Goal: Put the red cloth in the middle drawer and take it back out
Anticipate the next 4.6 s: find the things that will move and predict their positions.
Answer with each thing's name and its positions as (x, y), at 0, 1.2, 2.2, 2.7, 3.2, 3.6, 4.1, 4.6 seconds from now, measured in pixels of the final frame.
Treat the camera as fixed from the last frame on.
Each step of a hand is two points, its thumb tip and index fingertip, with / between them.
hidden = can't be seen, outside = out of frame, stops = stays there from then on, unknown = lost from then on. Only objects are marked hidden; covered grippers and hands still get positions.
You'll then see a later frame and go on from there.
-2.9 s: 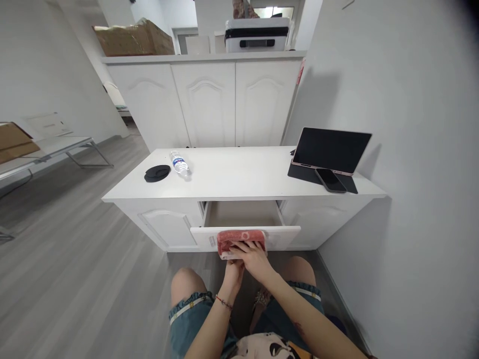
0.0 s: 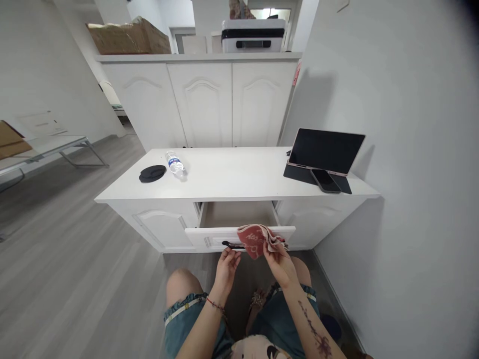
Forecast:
red patterned cloth: (259, 239) (250, 272) (250, 282) (249, 309) (252, 302) (256, 269) (256, 273) (261, 273)
white top drawer with black handle: (239, 238) (238, 220) (237, 211) stops
left hand: (235, 251)/(230, 251) (236, 224)/(233, 229) (234, 215)/(232, 221) (229, 291)/(227, 290) unknown
right hand: (274, 241)/(279, 236) (256, 270)/(258, 270) (255, 280)/(256, 282) (257, 305)/(257, 307) (258, 295)/(258, 291) (257, 265)/(258, 257) (257, 267)/(257, 260) (263, 267)/(263, 261)

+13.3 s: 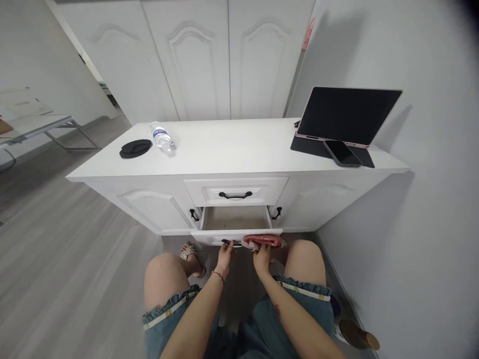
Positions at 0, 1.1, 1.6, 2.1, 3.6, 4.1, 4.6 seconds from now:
red patterned cloth: (262, 241) (224, 251) (209, 245) (219, 244) hidden (253, 258) (245, 261)
white middle drawer with black handle: (236, 237) (236, 238) (236, 238) (236, 238) (236, 227) (235, 218) (235, 213)
left hand: (234, 240)/(233, 245) (218, 258)/(216, 262) (212, 268)/(212, 269) (222, 262)/(219, 262) (232, 231)/(230, 234) (232, 222)/(230, 225) (232, 215)/(230, 218)
right hand: (259, 250)/(259, 240) (226, 251)/(228, 250) (218, 245)/(219, 242) (232, 243)/(233, 239) unknown

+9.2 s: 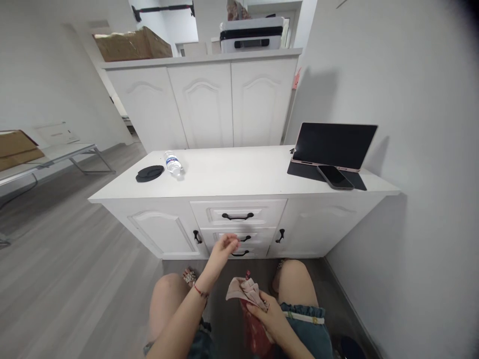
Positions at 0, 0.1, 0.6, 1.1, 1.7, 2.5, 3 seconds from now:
red patterned cloth: (251, 309) (248, 321) (252, 321) (271, 308) (308, 272) (223, 228) (217, 240)
white top drawer with black handle: (238, 213) (238, 213) (238, 213) (238, 229) (237, 253) (241, 274) (241, 273)
left hand: (236, 241)/(237, 238) (231, 229)/(230, 228) (232, 217)/(231, 219) (233, 234)/(231, 238) (232, 261)/(231, 262) (231, 282)/(233, 284) (231, 282)/(232, 284)
right hand: (248, 304)/(244, 294) (252, 308)/(246, 301) (264, 325)/(256, 325) (284, 293)/(266, 304) (320, 264)/(309, 260) (225, 230)/(221, 227) (226, 254)/(219, 255)

